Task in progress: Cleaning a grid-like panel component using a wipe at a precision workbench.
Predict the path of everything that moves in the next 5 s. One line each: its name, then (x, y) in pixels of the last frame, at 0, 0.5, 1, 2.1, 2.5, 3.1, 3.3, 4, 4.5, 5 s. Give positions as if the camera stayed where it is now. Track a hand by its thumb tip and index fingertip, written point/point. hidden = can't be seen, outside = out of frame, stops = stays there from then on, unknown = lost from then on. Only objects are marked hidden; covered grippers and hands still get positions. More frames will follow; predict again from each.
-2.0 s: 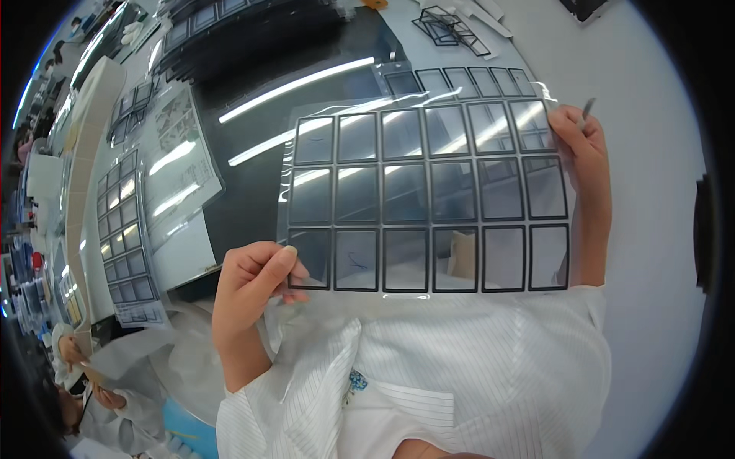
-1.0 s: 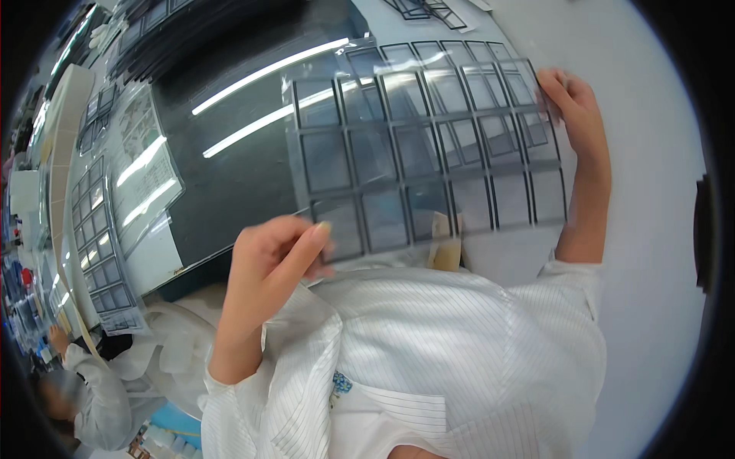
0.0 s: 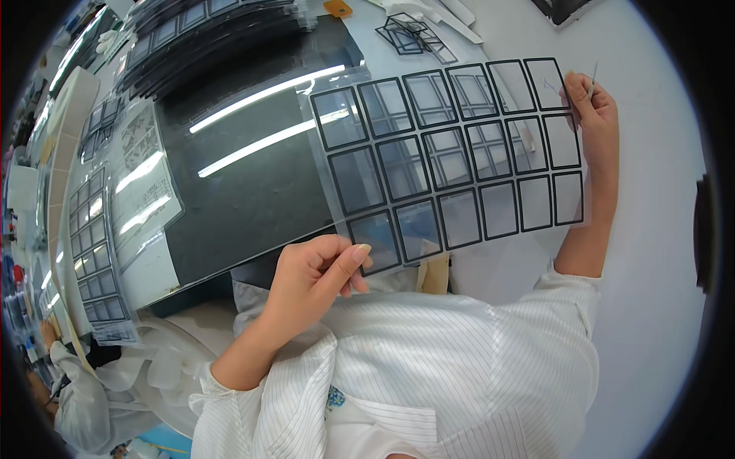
clear sheet with black grid and blue marks: (462, 155) (466, 155) (451, 159) (446, 171) (447, 160) (447, 126) (450, 128) (451, 133) (451, 127) (425, 147)
clear sheet with black grid: (444, 131) (444, 131) (444, 131) (444, 131) (444, 131) (444, 131) (444, 131) (444, 131) (453, 133) (426, 154)
small craft knife: (591, 87) (602, 92) (602, 97) (595, 101) (568, 82) (532, 63) (528, 66) (515, 79) (514, 88) (551, 153)
left hand: (361, 251)/(364, 267) (360, 255)/(362, 271) (333, 259)/(339, 273) (317, 265)/(321, 283) (315, 252)/(319, 271) (387, 194)/(367, 222) (389, 196)/(361, 226) (391, 203)/(355, 225) (384, 210)/(405, 218) (337, 214)/(368, 234)
right hand: (568, 74)/(563, 90) (578, 76)/(568, 83) (578, 79)/(566, 96) (570, 82)/(566, 114) (542, 67)/(550, 101) (515, 58)/(520, 75) (511, 61)/(518, 80) (502, 76)/(517, 89) (508, 91)/(511, 88) (538, 142)/(542, 160)

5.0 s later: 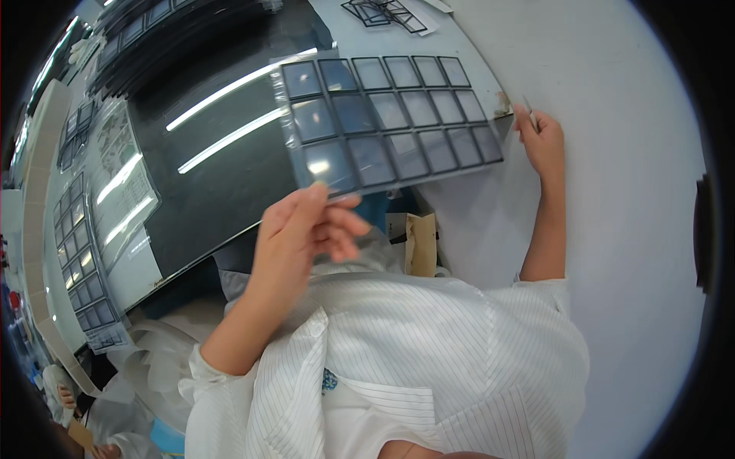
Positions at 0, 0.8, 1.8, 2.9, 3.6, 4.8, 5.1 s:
clear sheet with black grid and blue marks: (400, 110) (264, 197) (218, 225) (215, 225) (244, 218) (222, 207) (222, 207)
clear sheet with black grid: (400, 112) (241, 219) (200, 246) (207, 235) (247, 215) (222, 208) (222, 208)
clear strip of six black frames: hidden hidden hidden hidden hidden (260, 341) (249, 327)
small craft knife: (533, 117) (409, 175) (188, 277) (205, 267) (285, 225) (326, 251) (306, 260)
left hand: (314, 183)/(349, 203) (195, 284)/(162, 256) (194, 290)/(177, 247) (195, 291)/(178, 247) (193, 290)/(173, 247) (247, 383)/(250, 361) (243, 365)/(240, 341)
right hand: (518, 107)/(523, 124) (377, 182)/(397, 204) (203, 270)/(183, 278) (217, 261)/(206, 262) (296, 218)/(287, 219) (304, 278)/(275, 259) (287, 242)/(281, 232)

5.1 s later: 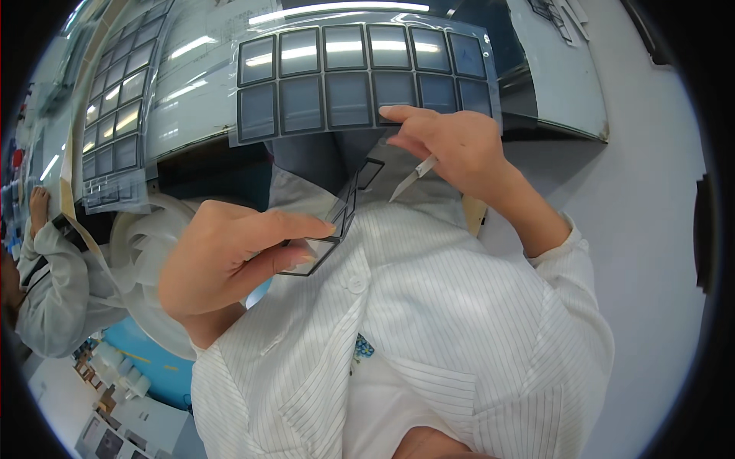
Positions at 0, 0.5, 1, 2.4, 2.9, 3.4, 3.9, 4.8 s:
clear strip of six black frames: (343, 215) (355, 221) (377, 144) (364, 107) (369, 65) (370, 63) (370, 62) (385, 69)
small craft knife: (420, 171) (411, 211) (520, 140) (442, 144) (437, 194) (435, 192) (437, 199) (543, 55)
left hand: (309, 263)/(324, 229) (285, 277)/(305, 249) (212, 144)/(218, 105) (303, 143)/(316, 76) (306, 71)/(304, 61) (308, 67)/(300, 64) (312, 64)/(303, 63) (300, 72)/(294, 72)
right hand: (403, 146)/(411, 130) (389, 219)/(373, 185) (488, 157)/(492, 139) (436, 140)/(417, 101) (421, 161)/(414, 147) (415, 169)/(404, 155) (397, 180)/(391, 165) (557, 29)/(561, 27)

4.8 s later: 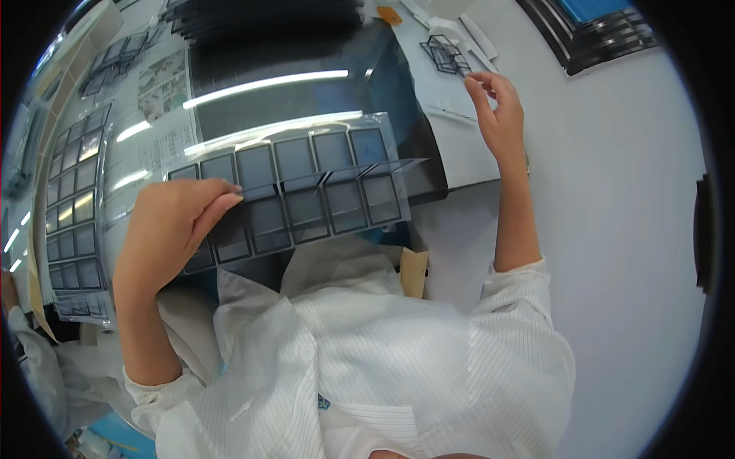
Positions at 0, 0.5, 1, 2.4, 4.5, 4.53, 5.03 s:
clear strip of six black frames: (301, 182) (288, 195) (293, 186) (287, 178) stops
white wipe: (446, 28) (435, 23) (507, 128) (351, 233) (356, 232) (353, 232) (375, 255)
right hand: (463, 83)/(467, 77) (441, 15)/(451, 19) (520, 97)/(513, 83) (356, 222)/(352, 215) (358, 220)/(355, 213) (355, 220)/(353, 213) (371, 237)/(373, 227)

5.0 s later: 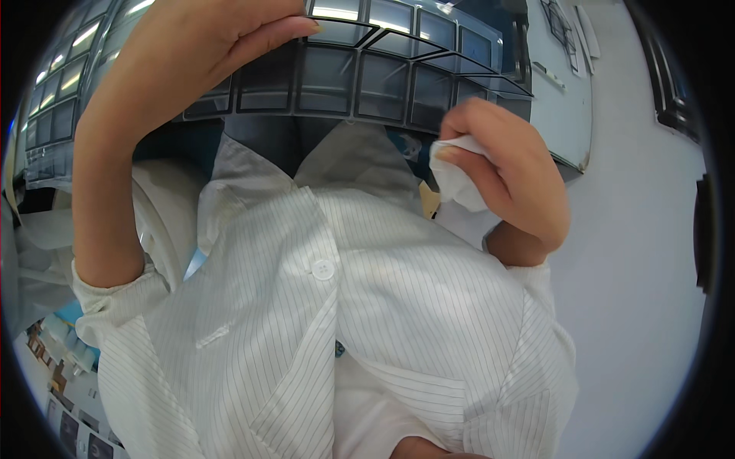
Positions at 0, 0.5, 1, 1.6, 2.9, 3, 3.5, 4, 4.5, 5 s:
white wipe: (457, 170) (452, 152) (442, 134) (435, 163) (448, 147) (451, 146) (444, 147) (445, 146) (433, 140) (428, 145)
left hand: (294, 31)/(276, 27) (290, 30)/(272, 28) (287, 34)/(274, 27) (285, 33)/(277, 26) (283, 34)/(273, 28) (292, 29)/(277, 24) (309, 23)/(264, 34) (303, 26)/(256, 36) stops
right hand: (440, 149)/(448, 138) (424, 132)/(428, 119) (415, 139)/(411, 124) (406, 138)/(413, 128) (412, 134)/(426, 124) (413, 131)/(426, 118) (418, 127)/(426, 117) (424, 129)/(426, 114) (415, 128)/(424, 113) (417, 129)/(427, 120)

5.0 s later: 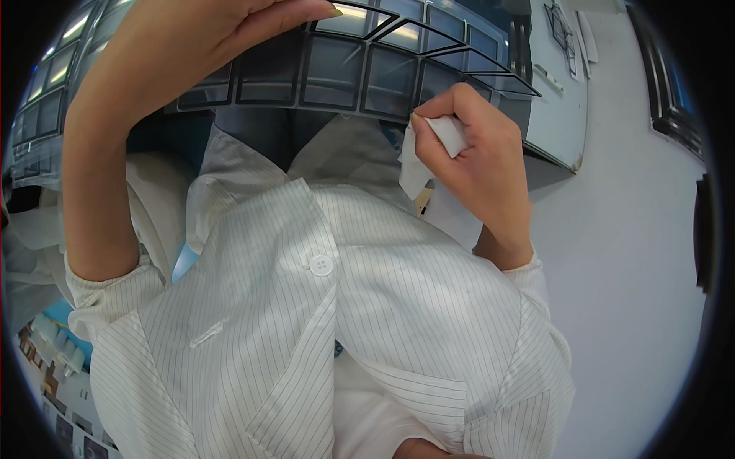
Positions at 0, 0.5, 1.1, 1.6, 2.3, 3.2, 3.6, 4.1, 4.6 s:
white wipe: (434, 143) (464, 160) (381, 127) (356, 113) (334, 108) (505, 188) (366, 148) (367, 147) (360, 149)
left hand: (321, 9)/(264, 18) (327, 14)/(274, 23) (328, 6)/(271, 14) (332, 9)/(266, 15) (328, 9)/(263, 17) (336, 17)/(272, 22) stops
right hand: (422, 127)/(434, 119) (428, 152)/(445, 142) (361, 136)/(364, 119) (342, 111)/(346, 91) (319, 106)/(323, 88) (468, 219)/(489, 185) (337, 123)/(319, 95) (327, 127)/(323, 106) (332, 127)/(320, 104)

